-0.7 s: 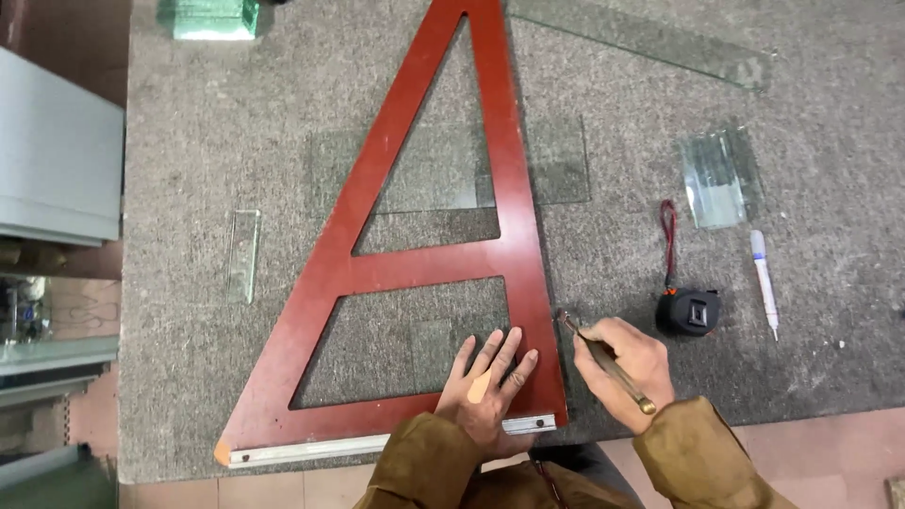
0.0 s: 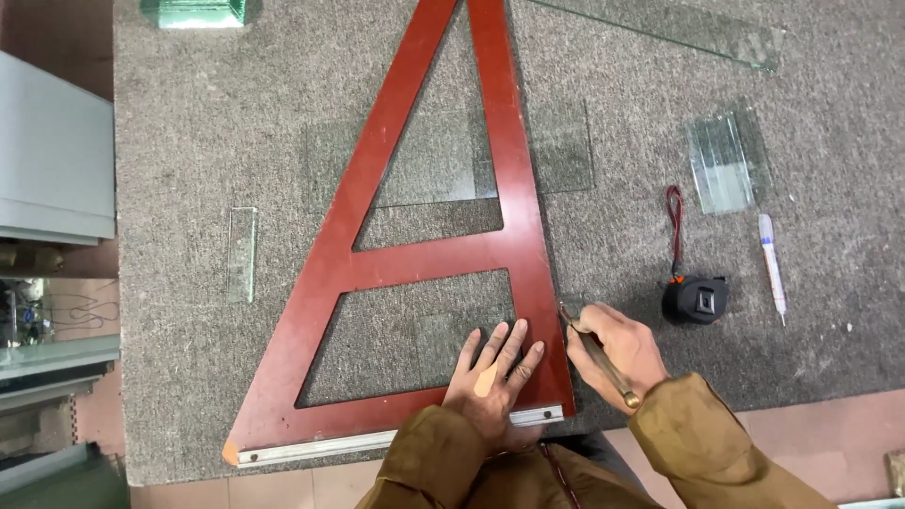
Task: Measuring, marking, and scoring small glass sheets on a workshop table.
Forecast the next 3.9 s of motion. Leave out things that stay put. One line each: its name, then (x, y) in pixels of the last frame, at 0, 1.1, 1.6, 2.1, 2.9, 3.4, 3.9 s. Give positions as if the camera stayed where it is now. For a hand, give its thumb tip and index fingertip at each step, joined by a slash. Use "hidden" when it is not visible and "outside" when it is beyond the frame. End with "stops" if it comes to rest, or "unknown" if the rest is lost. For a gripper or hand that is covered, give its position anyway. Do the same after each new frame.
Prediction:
red triangular glass-cutting square: (428, 259) hidden hidden (406, 92) (416, 96) stops
brass-handled glass cutter: (600, 358) hidden hidden (830, 222) (863, 245) stops
black tape measure with red strap: (696, 298) (696, 298) (696, 298) (696, 298) (798, 287) (869, 293) (869, 293)

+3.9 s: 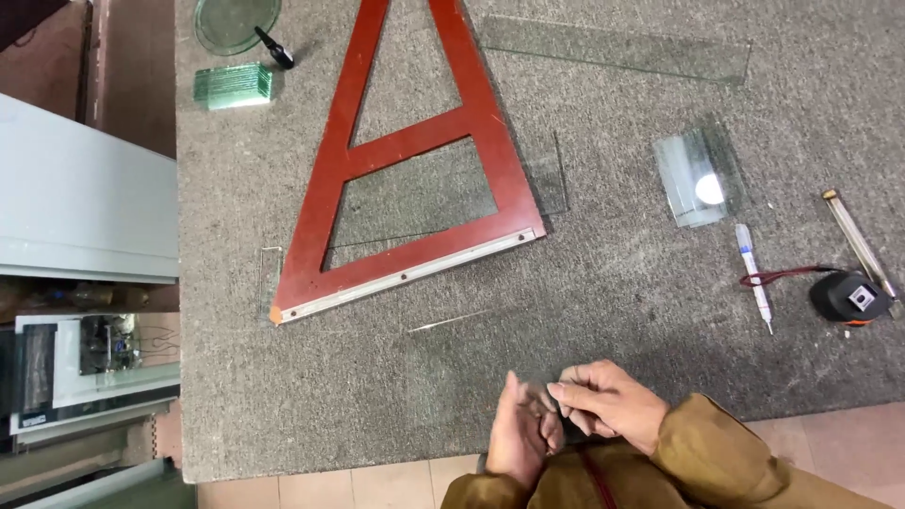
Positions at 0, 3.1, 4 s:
black tape measure with red strap: (848, 297) (859, 267) (861, 264)
white marker pen with blue band: (754, 277) (789, 291) (885, 290)
small rectangular clear glass sheet: (484, 378) hidden (510, 350)
right hand: (549, 389)/(566, 411) (775, 325)/(801, 277) (812, 297)/(861, 273)

